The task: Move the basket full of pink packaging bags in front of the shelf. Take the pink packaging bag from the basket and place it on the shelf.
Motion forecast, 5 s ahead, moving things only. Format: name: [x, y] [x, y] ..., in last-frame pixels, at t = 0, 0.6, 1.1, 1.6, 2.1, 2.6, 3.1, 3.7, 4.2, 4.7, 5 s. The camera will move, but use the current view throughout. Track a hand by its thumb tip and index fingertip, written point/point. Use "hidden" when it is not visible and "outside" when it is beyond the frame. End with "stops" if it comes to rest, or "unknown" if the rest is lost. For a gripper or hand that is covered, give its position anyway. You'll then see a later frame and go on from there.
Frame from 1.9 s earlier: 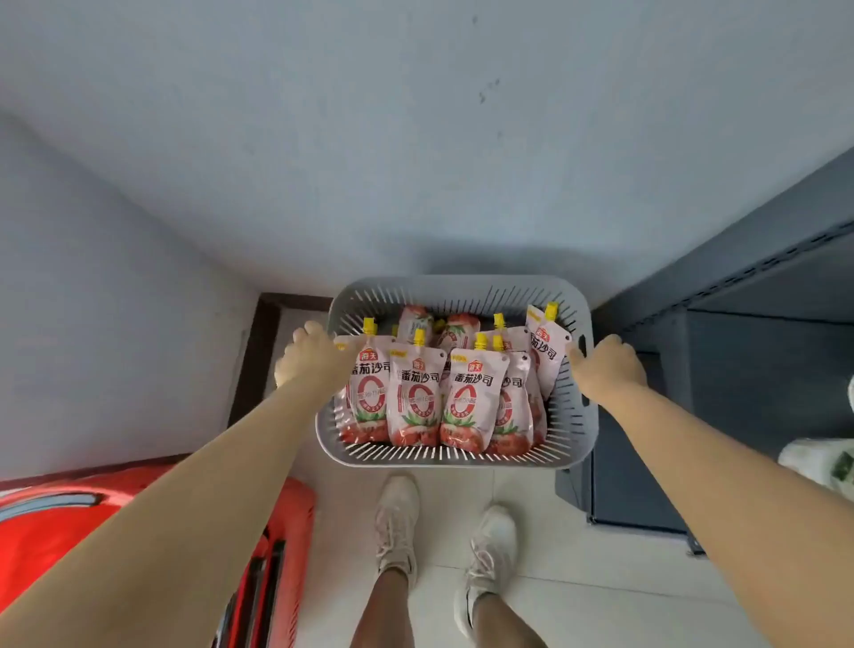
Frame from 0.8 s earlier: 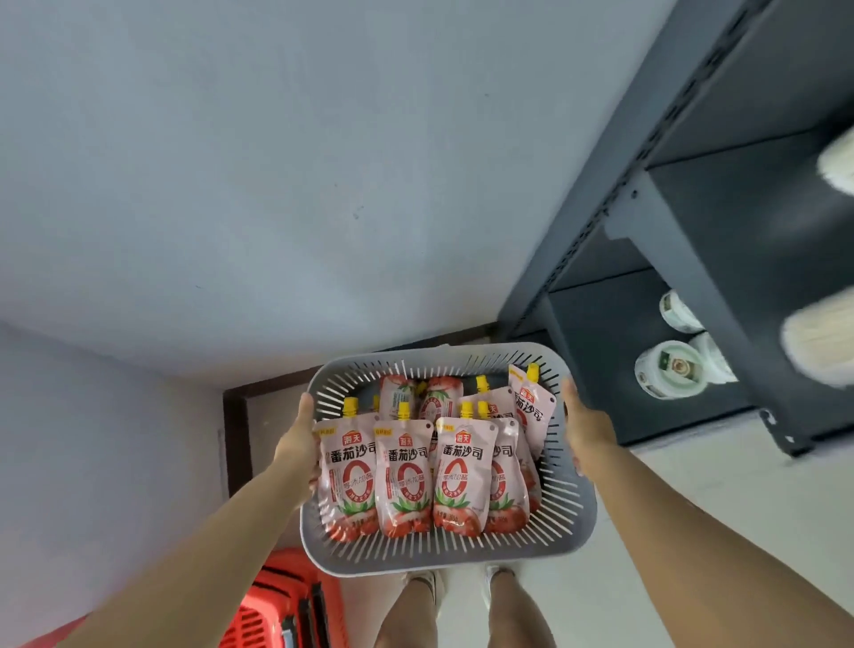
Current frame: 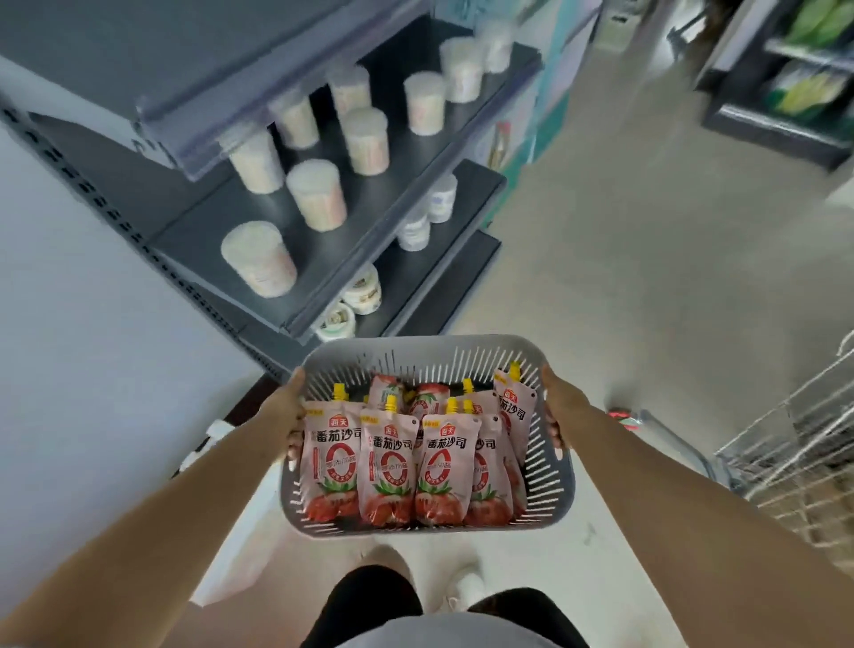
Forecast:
gray plastic basket: [427, 436] [617, 241] [722, 145] [825, 90] outside outside outside outside outside outside outside
pink ketchup pouch: [446, 466] [446, 466] [446, 466] [446, 466] [446, 466] [446, 466] [446, 466] [446, 466] [446, 466] [446, 466] outside
left hand: [306, 366]/[304, 409] [551, 132]/[543, 157] [686, 43]/[673, 56] outside outside outside outside outside outside outside outside
right hand: [540, 361]/[543, 400] [764, 194]/[736, 249] outside/[843, 148] outside outside outside outside outside outside outside outside

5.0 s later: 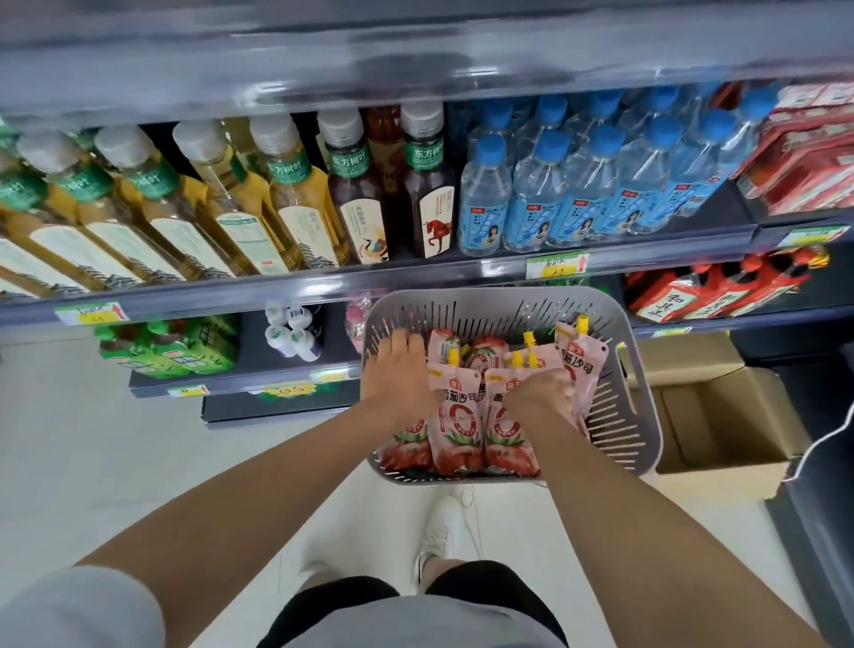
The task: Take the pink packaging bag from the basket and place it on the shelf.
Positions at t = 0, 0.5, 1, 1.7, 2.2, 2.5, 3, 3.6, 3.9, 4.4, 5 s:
pink ketchup pouch: [455, 418] [461, 414] [464, 418] [469, 412] [476, 414] [470, 408] [439, 312] outside outside outside outside
pink ketchup pouch: [510, 420] [540, 377] [543, 390] [561, 378] [560, 390] [564, 390] [483, 380] outside outside outside outside
left hand: [444, 388]/[416, 342] [485, 425]/[457, 357] [490, 452]/[481, 374] [519, 437]/[476, 357] [524, 435]/[477, 356] [507, 433]/[469, 362] [433, 415]/[361, 276] unknown
right hand: [512, 399]/[562, 385] [531, 361]/[568, 347] [509, 381]/[568, 356] [522, 375]/[581, 349] [528, 386]/[578, 363] [527, 387]/[584, 362] [443, 370]/[529, 323] outside outside outside outside

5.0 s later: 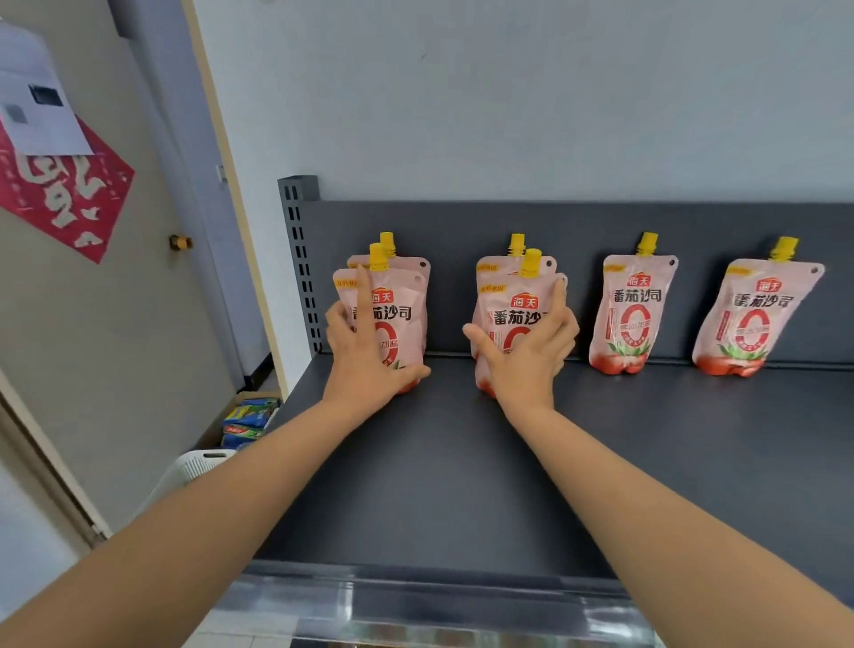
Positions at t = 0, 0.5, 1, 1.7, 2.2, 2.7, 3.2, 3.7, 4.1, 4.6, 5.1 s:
pink ketchup pouch: [383, 327] [383, 330] [377, 303] stops
pink ketchup pouch: [516, 334] [517, 332] [502, 307] stops
left hand: [430, 363]/[360, 267] [427, 377]/[344, 280] [761, 541]/[683, 313] outside outside outside outside outside outside outside outside
right hand: [465, 318]/[558, 287] [460, 322]/[559, 287] [768, 462]/outside outside outside outside outside outside outside outside outside

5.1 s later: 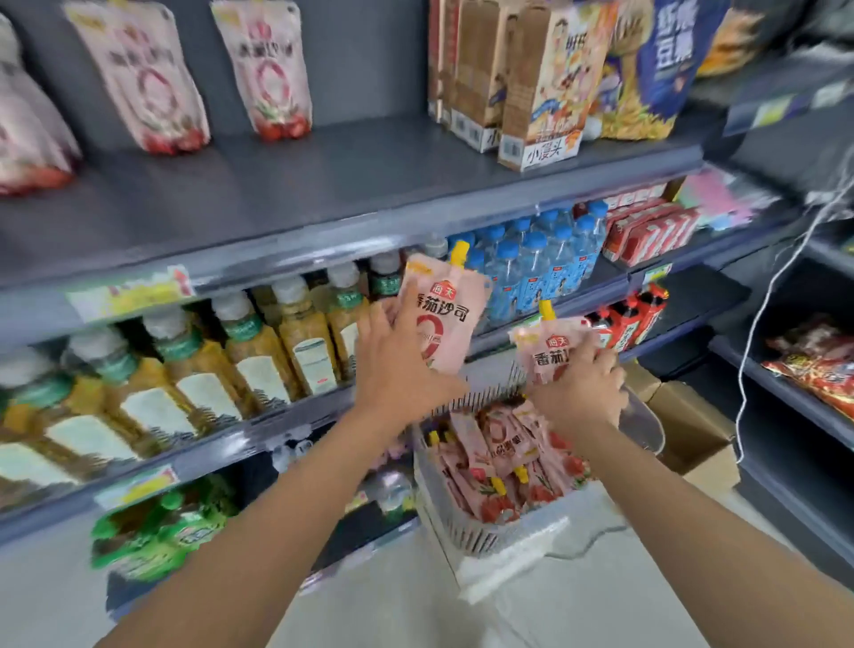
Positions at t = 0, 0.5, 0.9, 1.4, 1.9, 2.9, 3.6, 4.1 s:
pink ketchup pouch: [438, 321] outside outside outside outside outside stops
pink ketchup pouch: [558, 367] [130, 252] outside outside outside outside stops
left hand: [468, 381]/[409, 275] outside outside outside outside [115, 429]/[63, 266] [513, 437]/[485, 371] [515, 442]/[484, 390]
right hand: [521, 380]/[597, 329] [99, 283]/[208, 146] outside outside outside [207, 367]/[320, 265] [566, 419]/[595, 384] [532, 433]/[559, 399]

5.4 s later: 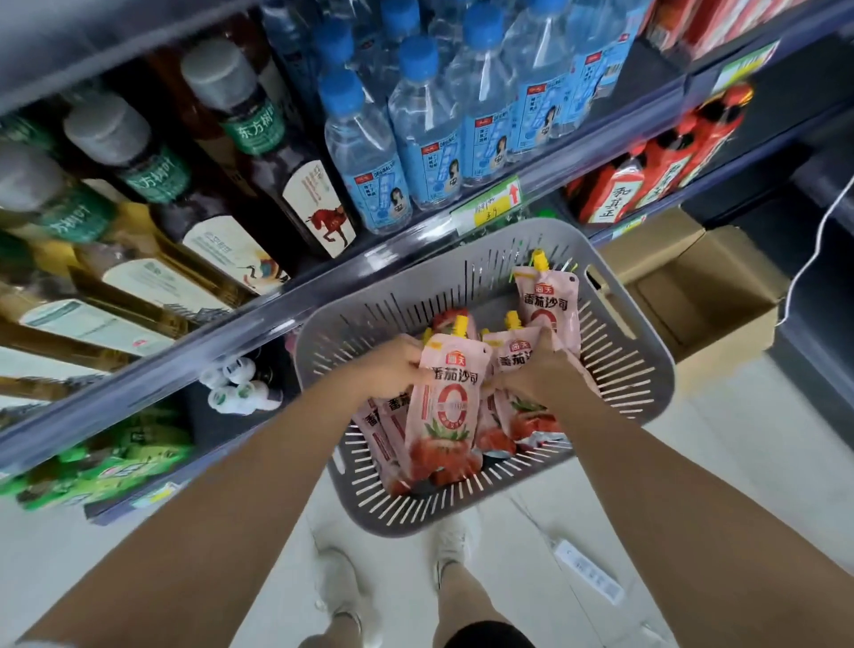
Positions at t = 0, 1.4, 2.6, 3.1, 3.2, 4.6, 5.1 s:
pink ketchup pouch: [447, 401] [366, 378] hidden hidden hidden hidden hidden
left hand: [431, 375]/[434, 373] [422, 412]/[351, 294] unknown
right hand: [477, 381]/[542, 320] [463, 369]/[564, 292] unknown

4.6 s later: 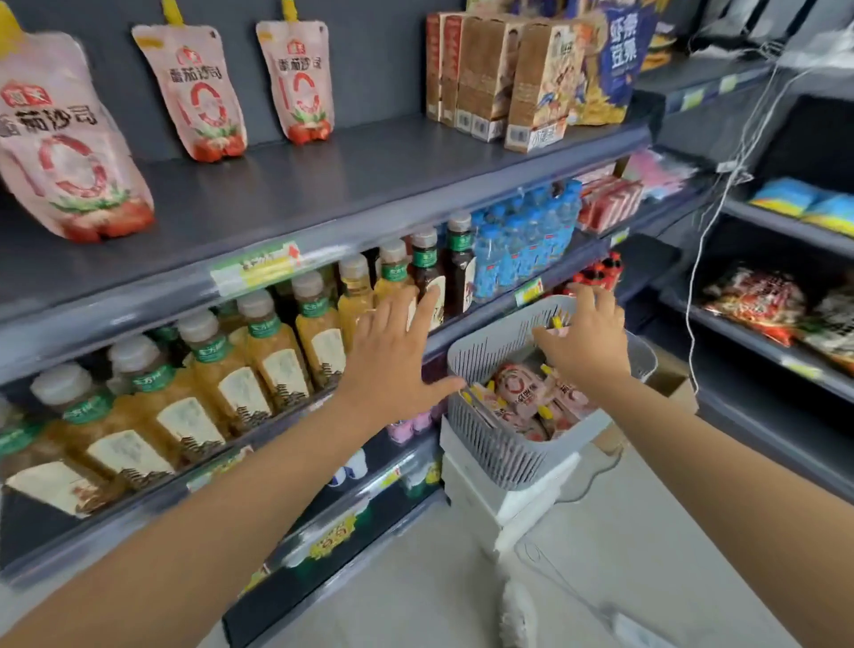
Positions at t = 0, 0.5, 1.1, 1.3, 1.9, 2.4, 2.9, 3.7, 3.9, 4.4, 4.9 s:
pink ketchup pouch: hidden [592, 371] [578, 373] [577, 381] [571, 393] [575, 361] [554, 382] [508, 373] [509, 373] [512, 367] [524, 329]
pink ketchup pouch: hidden [527, 386] [527, 386] [527, 386] [525, 379] [529, 370] [515, 358] [524, 385] [527, 393] [527, 394] [553, 341]
left hand: [467, 376]/[428, 288] [536, 372]/[520, 322] [524, 376]/[538, 371] [520, 381]/[539, 369] [530, 385]/[552, 381] [532, 376]/[535, 385] [517, 353]/[521, 358] [497, 353]/[499, 361] [499, 355]/[501, 362] [504, 350]/[505, 355] [502, 305]/[502, 315]
right hand: [539, 328]/[574, 286] [582, 340]/[600, 311] [580, 369]/[592, 357] [580, 378]/[591, 371] [577, 382]/[576, 384] [580, 348]/[585, 353] [556, 370]/[562, 366] [516, 398]/[531, 369] [519, 388]/[535, 367] [535, 375]/[542, 375] [567, 351]/[563, 348]

